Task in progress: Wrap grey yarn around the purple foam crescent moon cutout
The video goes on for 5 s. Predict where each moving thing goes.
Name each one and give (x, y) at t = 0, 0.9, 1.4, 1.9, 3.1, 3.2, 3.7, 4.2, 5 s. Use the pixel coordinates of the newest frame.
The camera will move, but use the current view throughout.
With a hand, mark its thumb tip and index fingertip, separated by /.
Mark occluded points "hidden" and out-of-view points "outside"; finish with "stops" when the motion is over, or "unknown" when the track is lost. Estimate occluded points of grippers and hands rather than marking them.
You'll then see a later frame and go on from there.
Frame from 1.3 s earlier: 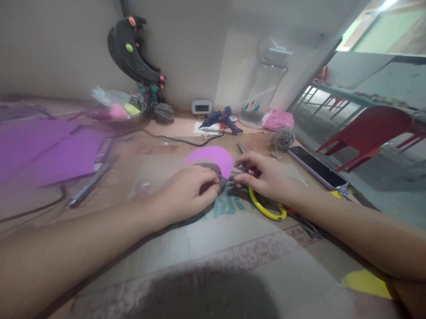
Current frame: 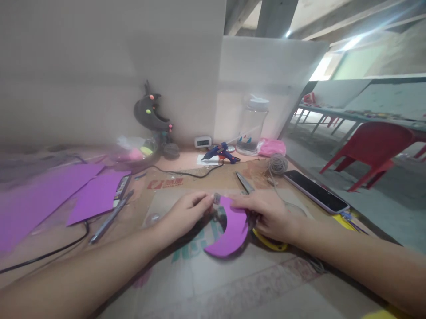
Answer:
purple foam crescent moon: (234, 232) (213, 230) (218, 245) (216, 241) (217, 257) (217, 259) (219, 263) (215, 263) (211, 265)
grey yarn strand: (218, 199) (227, 202) (224, 205) (226, 214) (226, 239) (226, 239) (225, 236) (224, 238) (224, 242)
left hand: (215, 196)/(210, 212) (215, 198)/(215, 202) (218, 203)/(214, 212) (216, 201)/(211, 210) (220, 214)/(220, 222) (221, 212)/(218, 224) (220, 211)/(214, 225) stops
right hand: (248, 209)/(232, 207) (243, 222)/(225, 226) (233, 206)/(222, 200) (237, 222)/(231, 213) (229, 221)/(229, 224) (228, 222)/(229, 224) (231, 216)/(228, 213) (236, 219)/(221, 196) (232, 219)/(225, 213)

